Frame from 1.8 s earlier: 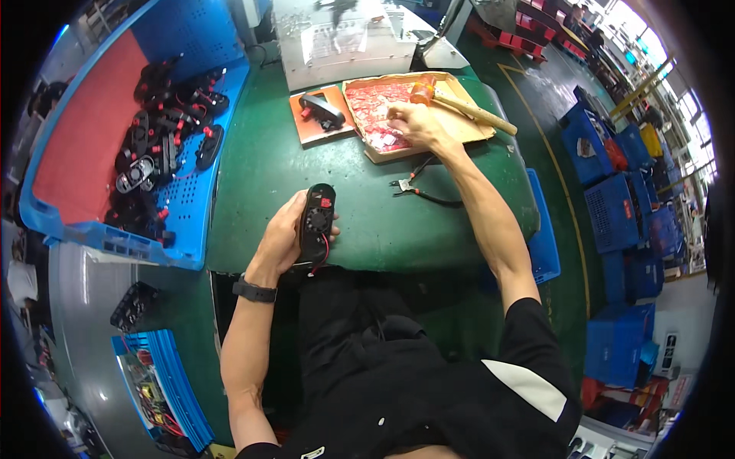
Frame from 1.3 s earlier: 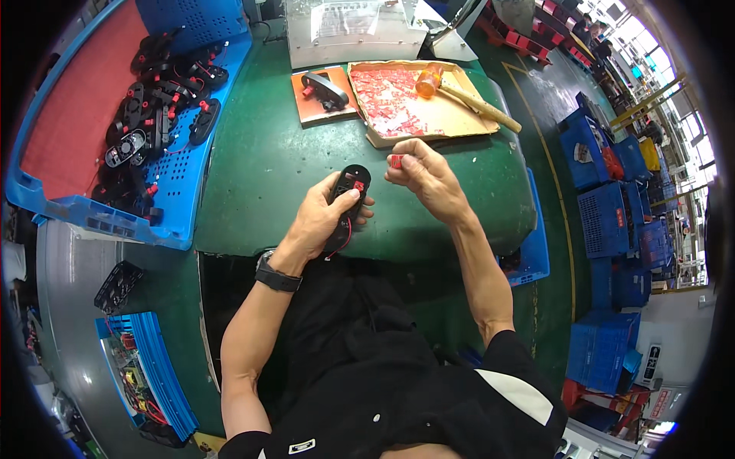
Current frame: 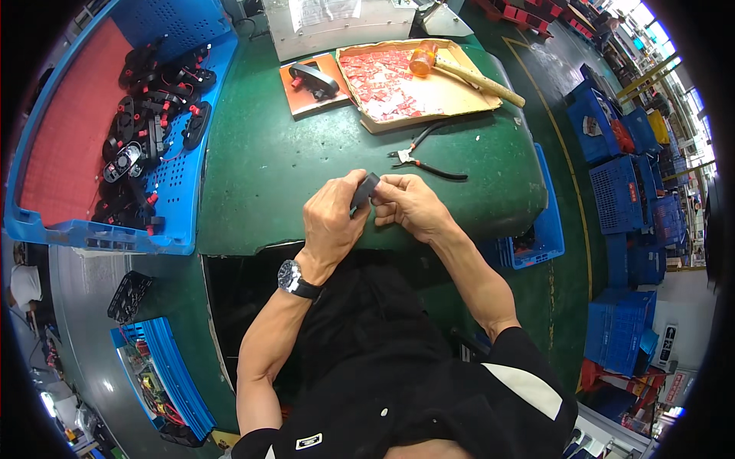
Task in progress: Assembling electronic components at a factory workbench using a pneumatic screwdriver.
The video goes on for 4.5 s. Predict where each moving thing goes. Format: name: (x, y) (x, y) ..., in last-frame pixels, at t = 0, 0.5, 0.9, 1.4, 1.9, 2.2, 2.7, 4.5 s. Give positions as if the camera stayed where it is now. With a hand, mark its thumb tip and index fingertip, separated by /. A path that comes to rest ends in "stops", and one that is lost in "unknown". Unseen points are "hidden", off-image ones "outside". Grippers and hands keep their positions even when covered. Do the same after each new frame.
black oval housing with red wire: (362, 194) (343, 198) (344, 200) (349, 207) (343, 209) (349, 216) (343, 207) (337, 216)
black and red pneumatic screwdriver: outside outside outside outside outside outside (387, 10) (379, 68)
small red circuit board: (376, 190) (351, 189) (345, 185) (354, 188) (353, 195) (367, 206) (358, 195) (353, 201)
left hand: (361, 197)/(361, 170) (357, 199)/(360, 186) (345, 189)/(353, 188) (352, 194)/(364, 194) (356, 194)/(365, 199) (371, 193)/(374, 204) (357, 186)/(362, 197) (351, 205)/(354, 205)
right hand: (375, 178)/(369, 196) (362, 189)/(360, 186) (355, 184)/(357, 183) (360, 191)/(365, 190) outside unknown

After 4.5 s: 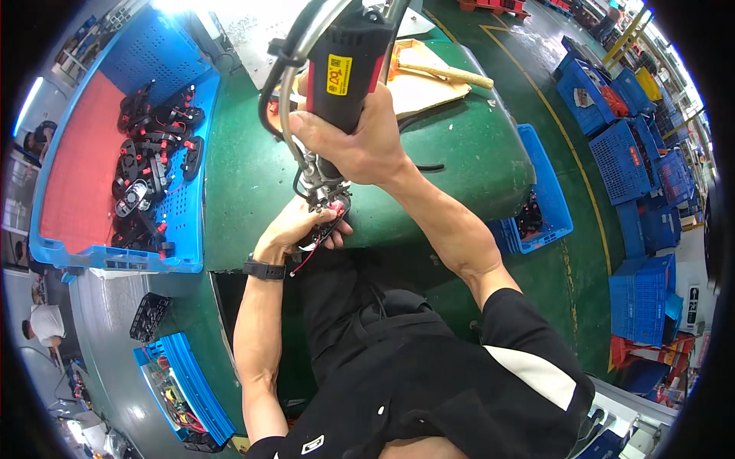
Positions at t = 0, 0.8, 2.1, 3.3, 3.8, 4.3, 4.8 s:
black oval housing with red wire: (325, 223) (505, 149) hidden hidden hidden hidden hidden
black oval housing with red wire: (192, 158) (192, 158) (318, 206) (321, 210) (319, 211) (321, 209) (336, 212)
black and red pneumatic screwdriver: (342, 80) hidden hidden hidden hidden hidden outside
small red circuit board: hidden hidden hidden (323, 194) (318, 194) (323, 192) (347, 198)
left hand: (335, 210)/(341, 210) (263, 152)/(248, 140) (325, 189)/(331, 178) (325, 197)/(332, 190) (326, 198)/(330, 195) (322, 197)/(329, 194) (341, 198)/(349, 200)
right hand: (288, 119)/(306, 101) (525, 151)/(515, 154) (363, 101)/(358, 98) (332, 205)/(332, 185) (330, 199)/(325, 186) (333, 190)/(327, 181) outside

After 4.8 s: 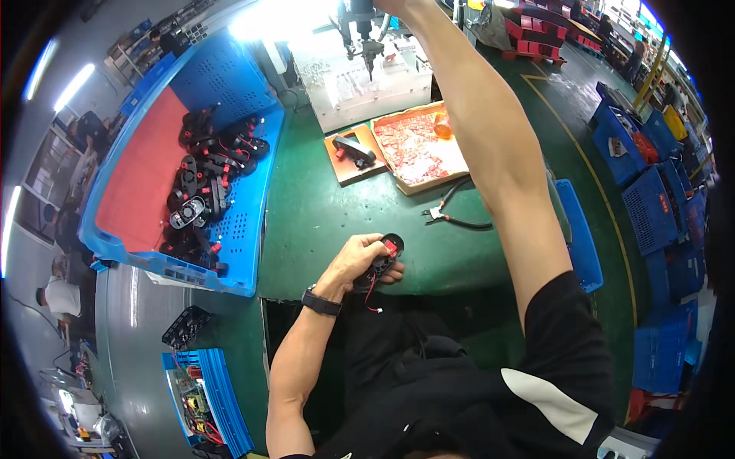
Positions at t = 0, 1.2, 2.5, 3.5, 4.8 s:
black oval housing with red wire: (380, 259) (360, 267) (364, 266) (361, 264) (368, 261)
black and red pneumatic screwdriver: (362, 21) (398, 135) (378, 135) (439, 136) (445, 85)
small red circuit board: (390, 247) (374, 251) stops
left hand: (384, 247)/(391, 249) (370, 249)/(375, 249) (368, 248)/(377, 251) (364, 242)/(378, 253) (362, 244)/(378, 252)
right hand: outside (344, 169)/(357, 145) (364, 168)/(349, 151) (476, 146)/(365, 131) (426, 59)/(430, 49)

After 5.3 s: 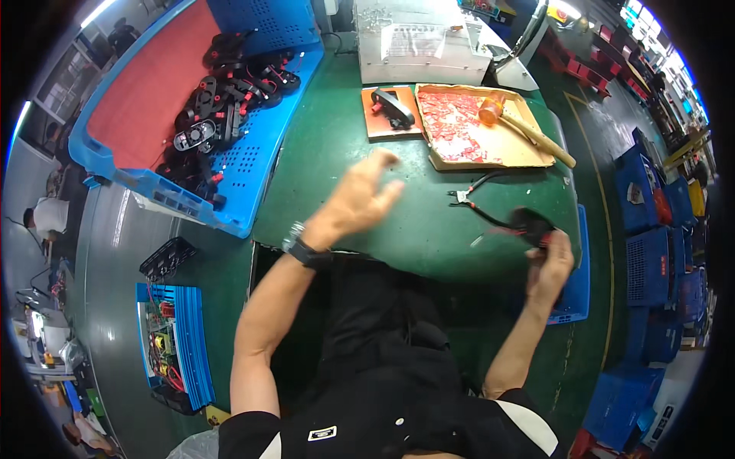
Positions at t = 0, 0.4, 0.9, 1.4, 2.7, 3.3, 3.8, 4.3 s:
black oval housing with red wire: hidden hidden (278, 141) (387, 183) (384, 209) (386, 217) (387, 226) (384, 229)
gray oval housing with red knob: (194, 135) (194, 135) (278, 143) (387, 191) stops
black and red pneumatic screwdriver: (453, 33) (396, 2) stops
small red circuit board: hidden hidden hidden hidden (411, 209) (394, 206) (393, 210) (391, 218)
left hand: (392, 183)/(391, 164) (226, 149)/(197, 140) (266, 151)/(267, 130) (375, 183)/(374, 173) (392, 215)/(389, 205) (395, 219)/(403, 209) (393, 217)/(404, 216) (392, 219)/(401, 222)
right hand: (554, 233)/(545, 231) (580, 244)/(583, 240) (542, 218)/(542, 214) (439, 137)/(444, 134) (416, 210)/(410, 208) (405, 219)/(402, 204) (405, 232)/(395, 214) (465, 45)/(471, 32)

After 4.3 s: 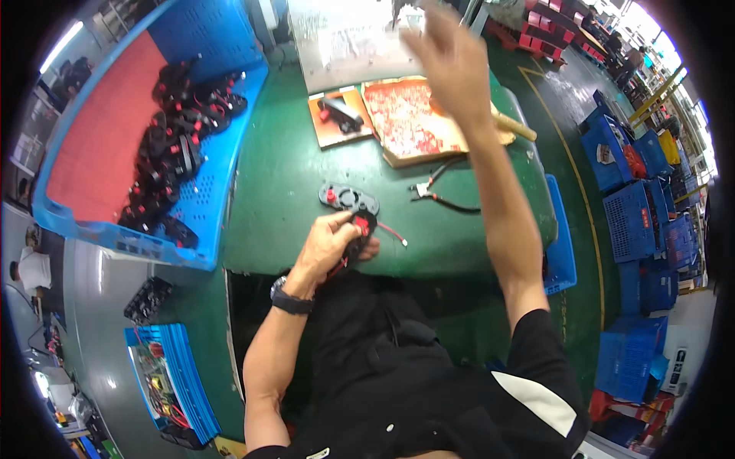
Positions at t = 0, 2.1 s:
black and red pneumatic screwdriver: (401, 8) (472, 110)
left hand: (361, 226)/(371, 227) (367, 240)/(373, 237)
right hand: (408, 38)/(414, 24) (430, 103)/(445, 71)

